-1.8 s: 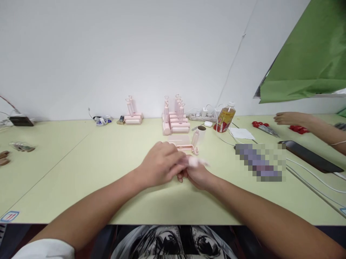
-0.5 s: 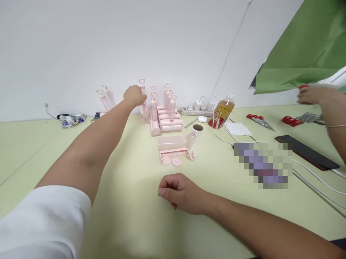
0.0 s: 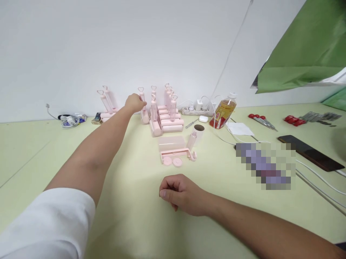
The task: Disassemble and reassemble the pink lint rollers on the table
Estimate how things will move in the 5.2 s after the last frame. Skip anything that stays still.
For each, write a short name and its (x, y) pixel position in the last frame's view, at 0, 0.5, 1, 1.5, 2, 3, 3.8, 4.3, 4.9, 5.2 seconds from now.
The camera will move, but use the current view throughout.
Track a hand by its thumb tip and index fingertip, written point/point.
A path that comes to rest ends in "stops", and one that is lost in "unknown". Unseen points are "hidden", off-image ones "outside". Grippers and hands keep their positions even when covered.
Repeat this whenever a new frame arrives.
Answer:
white adhesive roll: (198, 133) (198, 133) (198, 133) (197, 134) (201, 134) (172, 179) (172, 179) (172, 179) (173, 181) (170, 177)
round pink end cap: (168, 161) (168, 161) (168, 161) (167, 172) (167, 183) (159, 167) (165, 172) (164, 170) (168, 174) (164, 169)
left hand: (147, 106)/(142, 105) (148, 104)/(144, 102) (164, 134)/(167, 135) (169, 173)/(168, 165) (167, 183)/(165, 183) (164, 170)/(155, 175) (167, 176)/(166, 164) (167, 176)/(166, 164) (170, 183)/(172, 166) (167, 175)/(168, 160)
right hand: (160, 195)/(164, 198) (160, 194)/(165, 196) (183, 153)/(181, 157) (200, 136)/(195, 126) (208, 129)/(208, 129) (166, 182)/(167, 159) (163, 185)/(162, 159) (163, 185)/(163, 157) (183, 158)/(178, 158) (178, 167)/(173, 166)

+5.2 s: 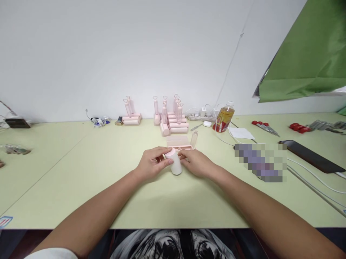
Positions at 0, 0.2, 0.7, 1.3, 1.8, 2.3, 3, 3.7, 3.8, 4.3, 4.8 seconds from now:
white adhesive roll: (175, 163) (173, 162) (159, 146) (159, 146) (159, 146) (161, 144) (169, 146) (169, 147) (169, 147) (164, 142) (163, 140)
round pink end cap: (170, 153) (168, 151) (150, 138) (150, 138) hidden hidden hidden hidden hidden hidden hidden
round pink end cap: (181, 159) (181, 160) (180, 164) (220, 124) (211, 131) (199, 140) (183, 146) (183, 146) (182, 147) (177, 141) (176, 138)
left hand: (173, 161)/(174, 150) (170, 157)/(170, 148) (154, 137)/(154, 136) (152, 138)/(153, 136) (152, 137)/(152, 136) (153, 140)/(151, 136) (160, 145)/(160, 142) (160, 145)/(162, 143) (159, 145)/(162, 143) (154, 140)/(156, 142) (153, 139)/(154, 141)
right hand: (183, 160)/(179, 159) (182, 159)/(177, 156) (182, 166)/(179, 165) (216, 124)/(217, 128) (219, 136)/(220, 137) (194, 139)/(206, 145) (179, 151)/(187, 156) (179, 151)/(185, 156) (178, 152)/(184, 156) (178, 153)/(181, 152) (185, 147)/(190, 132)

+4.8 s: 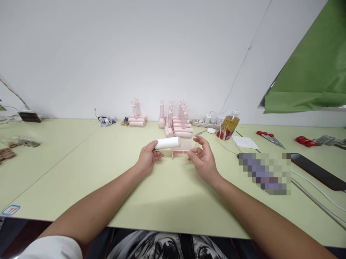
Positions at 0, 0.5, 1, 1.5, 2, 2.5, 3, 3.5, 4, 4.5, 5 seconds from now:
white adhesive roll: (167, 143) (168, 144) (169, 145) (168, 145) (169, 145) (169, 145) (171, 144) (171, 151) (172, 152) stops
round pink end cap: (180, 142) (181, 143) (181, 145) (181, 145) (181, 144) (181, 144) (183, 143) (177, 143) (173, 144) stops
left hand: (157, 141)/(158, 143) (159, 141)/(160, 144) (159, 142)/(160, 144) (159, 142)/(160, 144) (159, 142)/(161, 144) (159, 142)/(161, 144) (162, 142)/(164, 145) (175, 157)/(172, 157) (177, 162)/(171, 162) (178, 164)/(172, 163) (179, 165)/(172, 164)
right hand: (188, 151)/(194, 138) (184, 156)/(183, 142) (183, 157)/(180, 144) (183, 157)/(180, 145) (183, 157)/(180, 145) (191, 150)/(197, 135) (184, 157)/(188, 137) (181, 166)/(180, 143) (200, 145)/(204, 134) (196, 146)/(198, 140) (194, 146)/(196, 146)

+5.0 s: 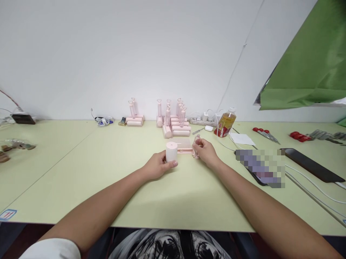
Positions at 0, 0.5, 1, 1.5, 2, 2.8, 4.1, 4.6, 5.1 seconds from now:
translucent pink handle tube: (195, 142) (194, 142) (187, 148) (186, 153) (184, 167) (177, 156) (175, 152) stops
pink cap with heart loop: (196, 155) (196, 155) hidden hidden hidden (201, 140) (190, 151) stops
left hand: (178, 163)/(171, 163) (175, 165)/(167, 163) (173, 163)/(166, 158) (174, 159)/(172, 142) (181, 172)/(180, 164) (176, 162)/(173, 155) (170, 157)/(170, 149) (171, 157)/(167, 153) (169, 154)/(165, 156)
right hand: (193, 144)/(195, 145) (194, 140)/(196, 142) (184, 151)/(185, 147) (183, 155)/(179, 151) (191, 147)/(187, 152) (200, 143)/(207, 148) (189, 154)/(184, 151) stops

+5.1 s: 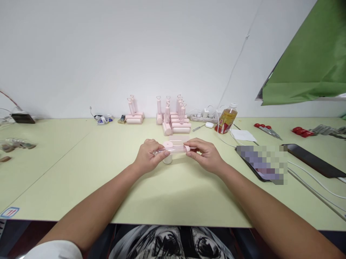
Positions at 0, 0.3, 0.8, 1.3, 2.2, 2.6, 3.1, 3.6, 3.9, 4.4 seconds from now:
right hand: (187, 152)/(183, 146) (187, 153)/(182, 146) (186, 153)/(182, 148) (186, 153)/(182, 149) (187, 152)/(189, 159) (188, 153)/(190, 162) (187, 151)/(186, 146) stops

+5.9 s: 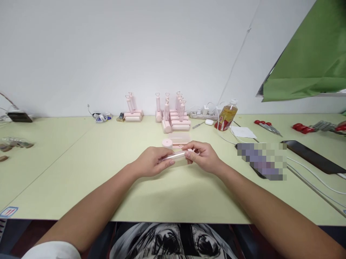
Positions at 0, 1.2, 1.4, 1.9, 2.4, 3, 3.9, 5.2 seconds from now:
translucent pink handle tube: (173, 156) (176, 154) (173, 150) (172, 150) (169, 148) (161, 151) (160, 152) (159, 153)
pink cap with heart loop: (188, 152) (185, 154) (185, 150) (190, 145) (190, 148) (183, 155) (182, 156) (180, 158)
left hand: (174, 161)/(172, 162) (175, 161)/(177, 155) (175, 157)/(177, 147) (172, 156)/(170, 149) (172, 151)/(165, 148) (171, 150)/(171, 151) (171, 151)/(169, 152) (166, 149)/(164, 162)
right hand: (184, 154)/(182, 152) (182, 155)/(182, 158) (184, 152)/(187, 162) (190, 146)/(191, 160) (190, 148)/(189, 162) (182, 157)/(180, 166) (182, 158)/(183, 167) (179, 161)/(182, 166)

